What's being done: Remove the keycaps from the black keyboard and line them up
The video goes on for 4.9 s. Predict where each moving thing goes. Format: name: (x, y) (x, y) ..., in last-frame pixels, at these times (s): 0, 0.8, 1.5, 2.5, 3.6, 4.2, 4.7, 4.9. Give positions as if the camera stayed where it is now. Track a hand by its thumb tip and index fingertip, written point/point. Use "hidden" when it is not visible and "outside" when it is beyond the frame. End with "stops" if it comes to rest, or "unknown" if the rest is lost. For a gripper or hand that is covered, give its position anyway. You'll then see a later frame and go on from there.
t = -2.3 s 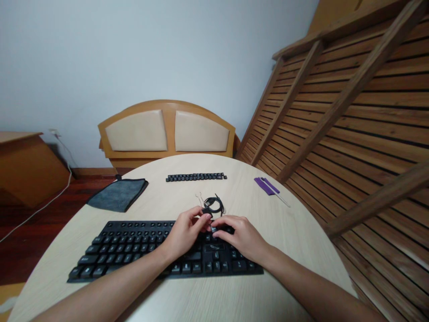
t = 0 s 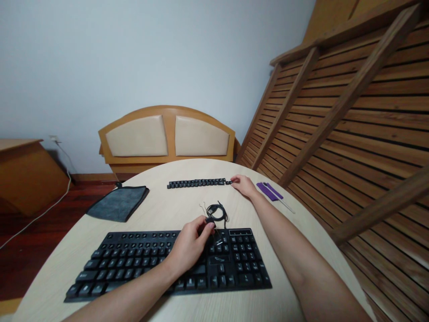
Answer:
black keyboard: (176, 261) (176, 261) (162, 266) stops
black keycap: hidden hidden hidden hidden (219, 246) (238, 207) (239, 184) (237, 182)
right hand: (232, 185)/(231, 181) (230, 243)/(224, 228) (223, 274)/(211, 235) (216, 245)/(216, 242) (215, 247)/(211, 239) (234, 208)/(232, 203) (240, 186)/(238, 184) (238, 184)/(236, 182)

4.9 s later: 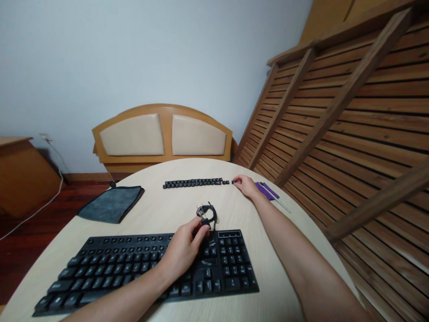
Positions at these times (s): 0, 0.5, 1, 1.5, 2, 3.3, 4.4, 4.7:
black keyboard: (155, 268) (155, 268) (155, 268) (155, 268) (148, 271) (144, 272) stops
left hand: (209, 226)/(209, 235) (209, 226)/(209, 235) (209, 224)/(209, 234) (210, 224)/(208, 235) (213, 228)/(211, 237) (213, 234)/(213, 240) (211, 228)/(209, 236) (211, 227)/(207, 236)
right hand: (235, 184)/(233, 181) (233, 184)/(231, 181) (232, 186)/(231, 178) (227, 232)/(223, 223) (225, 279)/(208, 234) (217, 254)/(215, 245) (214, 250)/(214, 241) (213, 254)/(211, 236)

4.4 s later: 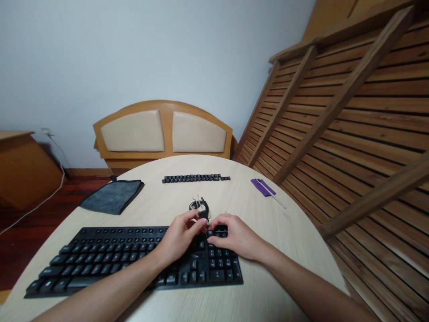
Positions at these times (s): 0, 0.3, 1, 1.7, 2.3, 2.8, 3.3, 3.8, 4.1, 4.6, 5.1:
black keycap: hidden (209, 235) (208, 232) (208, 234) (210, 226) (213, 227) (212, 224) (210, 226) (210, 226) (211, 230) (221, 213)
left hand: (207, 219)/(205, 227) (207, 218)/(204, 227) (206, 216)/(201, 225) (206, 218)/(202, 227) (207, 221)/(203, 228) (207, 218)/(204, 224) (206, 219)/(204, 224) (204, 215)/(204, 219) (204, 215)/(205, 217) (205, 216)/(205, 218) (205, 217)/(205, 221)
right hand: (210, 240)/(210, 232) (209, 244)/(208, 227) (207, 236)/(205, 230) (207, 239)/(206, 232) (206, 234)/(209, 225) (209, 235)/(209, 227) (208, 229)/(208, 225) (207, 232)/(207, 222) (209, 230)/(205, 222) (210, 238)/(206, 230) (218, 218)/(217, 213)

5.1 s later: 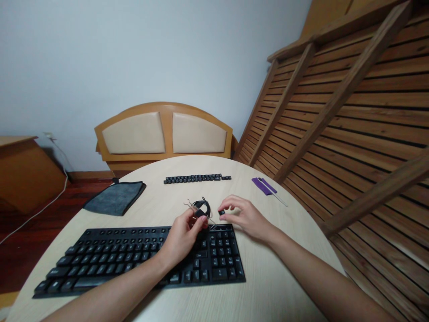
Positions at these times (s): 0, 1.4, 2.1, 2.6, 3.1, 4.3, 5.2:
black keyboard: (146, 257) (146, 257) (146, 257) (146, 257) (146, 258) (133, 262) (133, 262)
black keycap: (222, 212) (235, 177) stops
left hand: (206, 216)/(206, 221) (209, 218)/(209, 224) (210, 218)/(210, 223) (210, 219)/(210, 226) (210, 223)/(208, 228) stops
right hand: (220, 218)/(218, 213) (235, 180)/(235, 176) (236, 179)/(234, 175) (229, 200)/(230, 201) (223, 260)/(212, 228) (211, 244)/(210, 237) (212, 241)/(211, 238)

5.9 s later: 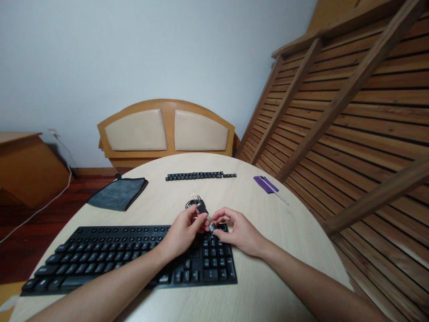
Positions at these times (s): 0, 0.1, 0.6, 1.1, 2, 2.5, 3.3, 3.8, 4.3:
black keyboard: (137, 255) (137, 255) (137, 255) (137, 255) (137, 255) (137, 255) (136, 257) (136, 255) (127, 258)
wire keycap puller with black handle: (202, 208) (202, 209) (201, 210) (204, 213) (204, 214) (204, 213) (204, 213) (212, 221) (211, 219)
black keycap: (212, 227) (212, 228) (218, 227) (243, 181) (238, 174) stops
left hand: (209, 213)/(205, 221) (210, 214)/(205, 221) (208, 213)/(207, 220) (209, 215)/(208, 222) (209, 216)/(208, 224) (209, 216)/(208, 223) (210, 216)/(207, 223) (215, 226)/(211, 234) (213, 223)/(209, 233)
right hand: (214, 232)/(211, 222) (214, 234)/(212, 224) (215, 232)/(210, 225) (242, 185)/(241, 182) (241, 177)/(238, 174) (241, 179)/(238, 172) (223, 244)/(218, 228) (226, 245)/(218, 229) (221, 247)/(218, 234)

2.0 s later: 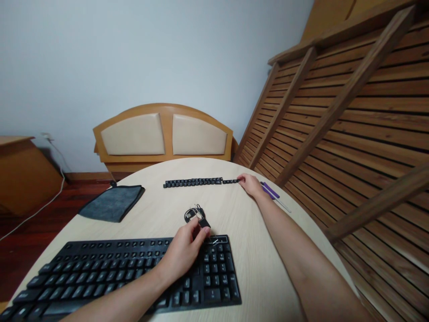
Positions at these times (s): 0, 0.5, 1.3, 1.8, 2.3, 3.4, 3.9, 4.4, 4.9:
black keyboard: (129, 278) (129, 278) (129, 279) (129, 277) (120, 280) stops
wire keycap puller with black handle: (204, 224) (204, 224) (204, 224) (212, 233) (211, 231) (211, 234) (212, 234) (207, 226) (206, 223)
left hand: (209, 227)/(208, 235) (210, 227)/(209, 234) (210, 227)/(207, 235) (215, 239)/(212, 247) (214, 236)/(209, 246) (214, 240)/(211, 249) (214, 240)/(209, 249) (213, 232)/(210, 241) (212, 228)/(209, 238)
right hand: (241, 183)/(238, 179) (240, 184)/(238, 177) (225, 258)/(218, 239) (227, 259)/(219, 241) (222, 261)/(219, 247) (222, 254)/(218, 250) (222, 253)/(218, 251) (217, 253)/(215, 248) (216, 247)/(215, 242)

